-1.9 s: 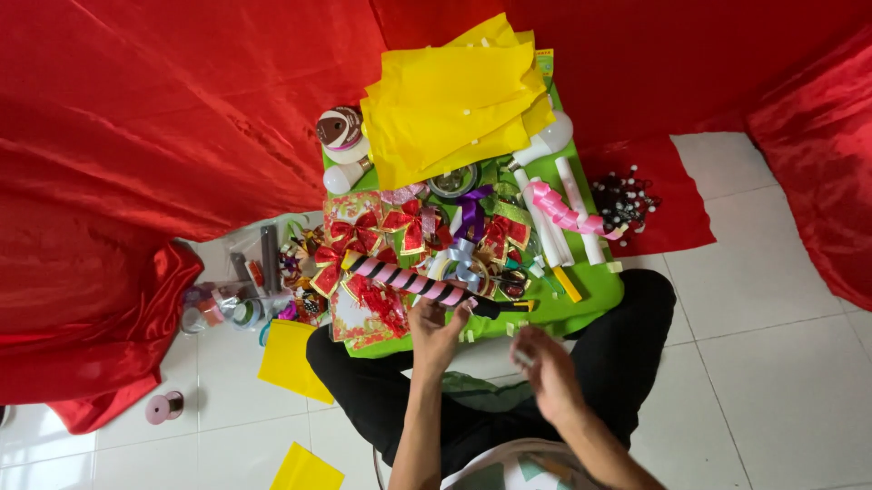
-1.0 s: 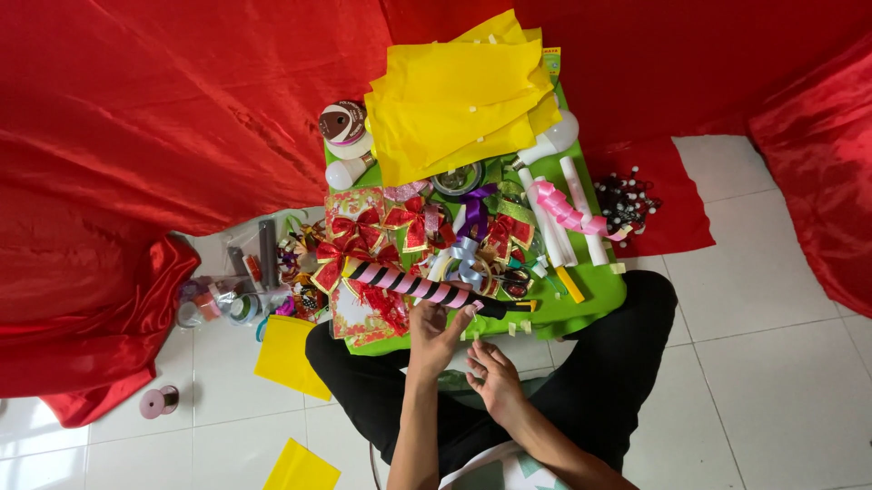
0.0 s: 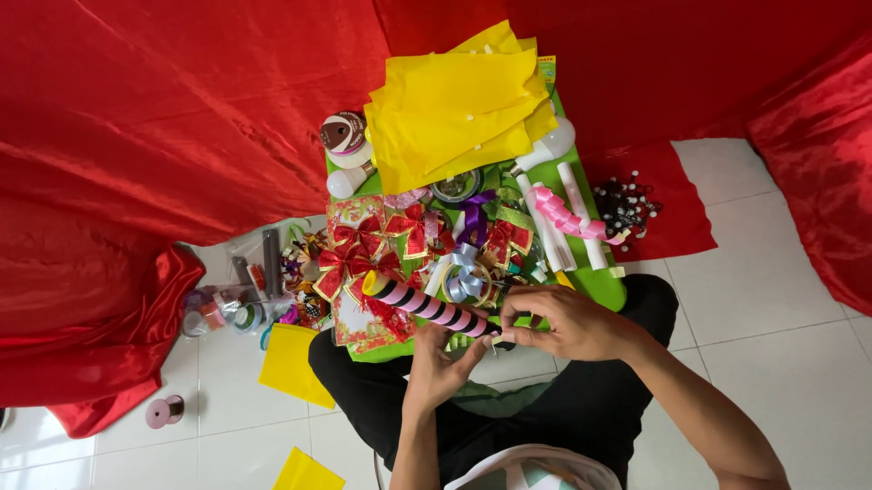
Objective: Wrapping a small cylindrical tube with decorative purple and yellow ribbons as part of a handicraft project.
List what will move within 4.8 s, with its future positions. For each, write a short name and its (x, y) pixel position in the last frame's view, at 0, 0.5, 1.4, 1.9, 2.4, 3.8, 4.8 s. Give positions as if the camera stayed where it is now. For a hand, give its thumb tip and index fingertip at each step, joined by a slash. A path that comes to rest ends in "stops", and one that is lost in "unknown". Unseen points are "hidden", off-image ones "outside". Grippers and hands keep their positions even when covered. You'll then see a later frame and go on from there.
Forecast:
pink and black striped tube: (436, 310) (437, 310) (438, 312) (440, 315) (431, 320) (434, 353) (435, 353)
right hand: (504, 340)/(512, 329) (501, 344)/(510, 332) (505, 339)/(512, 331) (510, 330)/(516, 325) (502, 347)/(502, 331) (507, 346)/(527, 304) (506, 331)/(524, 296)

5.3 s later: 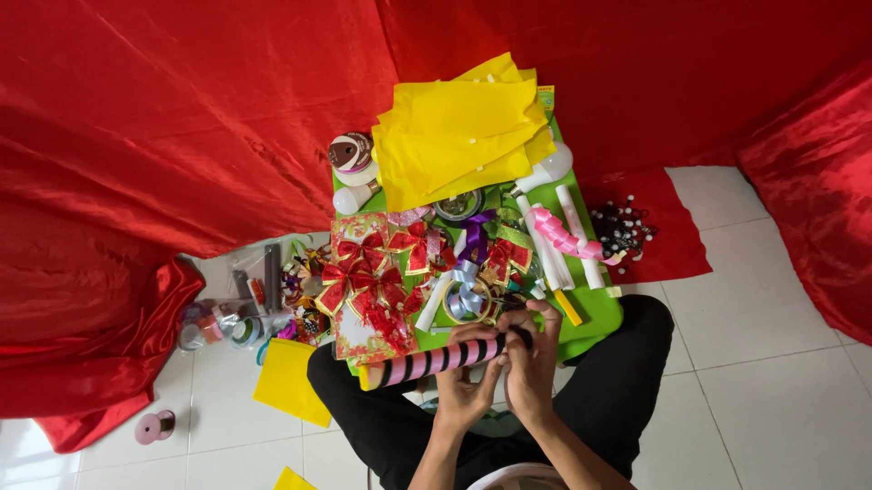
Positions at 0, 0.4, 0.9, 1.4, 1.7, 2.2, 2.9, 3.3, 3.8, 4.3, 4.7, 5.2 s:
pink and black striped tube: (443, 359) (460, 338) (453, 323) (439, 314) (441, 311) (441, 310) (440, 311) (457, 298) (473, 256) (488, 251) (492, 254) (480, 256)
left hand: (506, 358)/(491, 334) (512, 350)/(505, 326) (507, 341)/(498, 323) (491, 336)/(484, 315) (486, 339)/(481, 317) (490, 332)/(481, 327) (491, 335)/(483, 328) (495, 332)/(488, 302) (499, 292)/(483, 268) (501, 286)/(487, 257) (501, 289)/(490, 265) (496, 282)/(485, 265)
right hand: (508, 342)/(527, 303) (520, 335)/(531, 300) (525, 330)/(519, 306) (497, 346)/(500, 319) (496, 343)/(499, 318) (495, 344)/(498, 319) (494, 349)/(493, 316) (497, 344)/(497, 313) (499, 306)/(495, 290) (499, 304)/(505, 271) (502, 304)/(503, 270) (499, 297)/(503, 274)

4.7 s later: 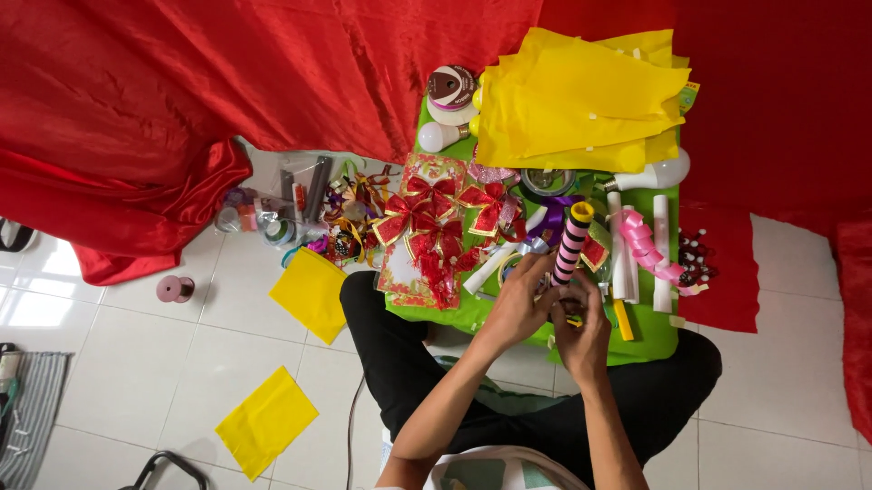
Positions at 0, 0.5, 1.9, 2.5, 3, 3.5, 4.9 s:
pink and black striped tube: (570, 252) (556, 250) (559, 241) (566, 243) (569, 242) (572, 241) (530, 252)
left hand: (568, 291)/(566, 263) (569, 283)/(562, 262) (569, 285)/(557, 247) (573, 286)/(562, 247) (571, 287)/(562, 247) (575, 285)/(566, 256) (556, 298)/(543, 247)
right hand: (558, 305)/(573, 272) (557, 297)/(571, 276) (563, 291)/(572, 280) (565, 296)/(571, 282) (559, 291)/(573, 273) (561, 292)/(573, 280) (545, 301)/(562, 288)

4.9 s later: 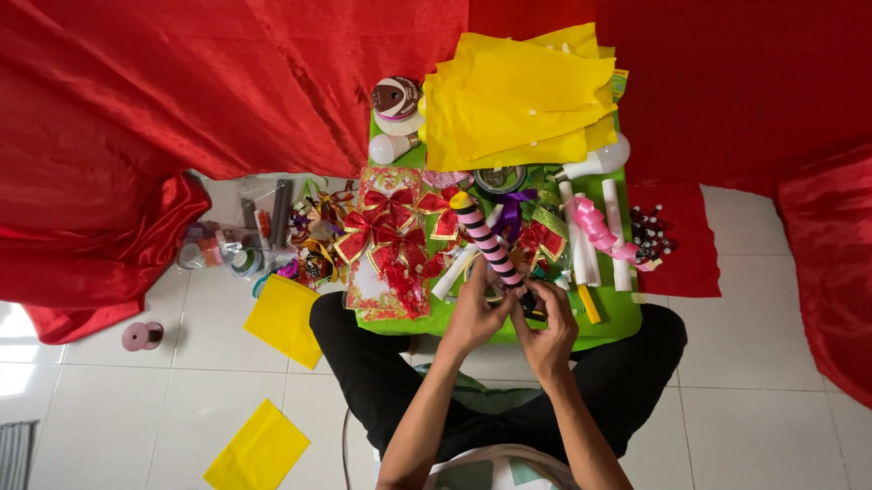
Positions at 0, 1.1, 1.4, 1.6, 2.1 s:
pink and black striped tube: (492, 250) (585, 310) (596, 316) (657, 385) hidden
tangle of multicolored ribbon scraps: (319, 237) (319, 237) (319, 237) (319, 237) (344, 146)
left hand: (523, 291)/(503, 244) (342, 249)/(312, 234) (299, 249)/(263, 233) (330, 232)/(298, 213) (385, 191)/(357, 175)
right hand: (513, 295)/(527, 280) (533, 322)/(536, 303) (540, 331)/(550, 315) (606, 376)/(624, 367) (839, 343)/(803, 318)

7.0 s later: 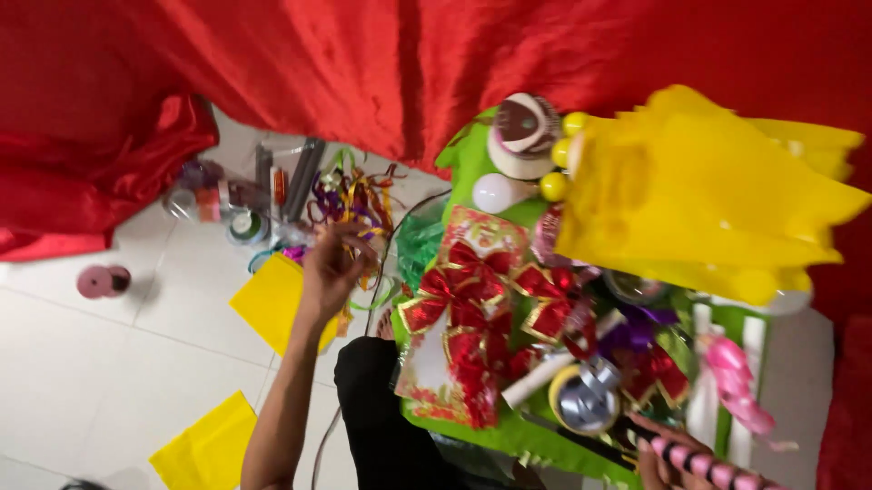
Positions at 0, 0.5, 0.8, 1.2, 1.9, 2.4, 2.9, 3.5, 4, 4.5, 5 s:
pink and black striped tube: (702, 465) (655, 429) (627, 398) (600, 375) (529, 330) (544, 358) (554, 375) (499, 389) (430, 372) (417, 377) (485, 425)
short orange-gold patterned ribbon: hidden (566, 336) (540, 319) (508, 288) (641, 398) (641, 398) (641, 398) (641, 398) (570, 261) (732, 398) outside
left hand: (362, 259)/(363, 227) (498, 305)/(510, 274) (482, 280)/(510, 267) (457, 272)/(498, 248) (532, 369)/(537, 333) (573, 395)/(580, 361) (586, 420)/(586, 371) (548, 399)/(542, 367) (487, 369)/(476, 341) (484, 365)/(470, 337) (544, 409)/(534, 379)
right hand: (632, 447)/(635, 431) (590, 415)/(602, 402) (571, 397)/(584, 379) (559, 386)/(571, 366) (510, 393)/(522, 355) (554, 393)/(533, 377) (572, 429)/(560, 402) (563, 420)/(568, 388) (518, 245)/(514, 236) (652, 298)/(648, 290) (613, 444)/(620, 433)

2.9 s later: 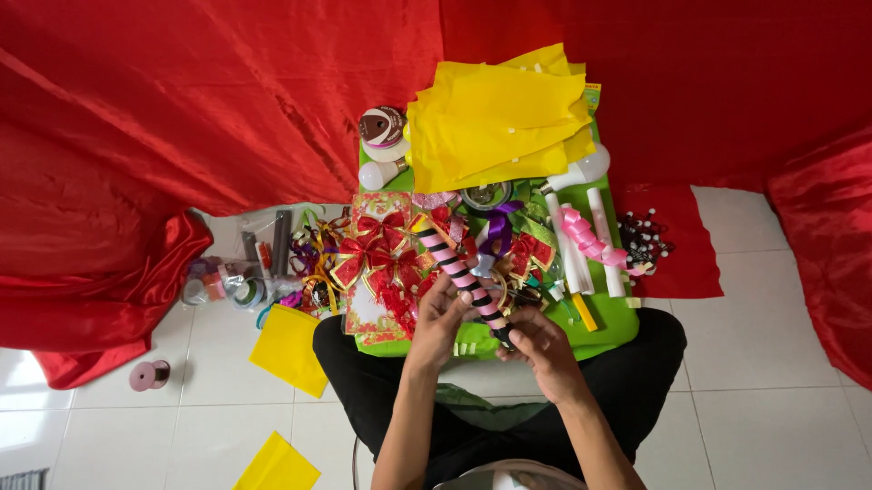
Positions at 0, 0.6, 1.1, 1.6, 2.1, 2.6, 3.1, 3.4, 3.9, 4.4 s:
pink and black striped tube: (463, 279) (437, 300) (395, 298) (378, 292) (407, 304) (412, 320) stops
short orange-gold patterned ribbon: (421, 224) (421, 224) (450, 204) (502, 223) (525, 327) (507, 323) stops
left hand: (474, 293)/(474, 265) (489, 314)/(480, 292) (440, 299)/(432, 284) (428, 289)/(418, 274) (459, 301)/(445, 280) (473, 316)/(455, 295) (478, 321)/(456, 297) stops
right hand: (513, 334)/(508, 322) (495, 322)/(499, 301) (464, 225)/(457, 220) (502, 206)/(494, 202) (505, 312)/(506, 301) (491, 310)/(497, 301) (491, 314)/(495, 297) stops

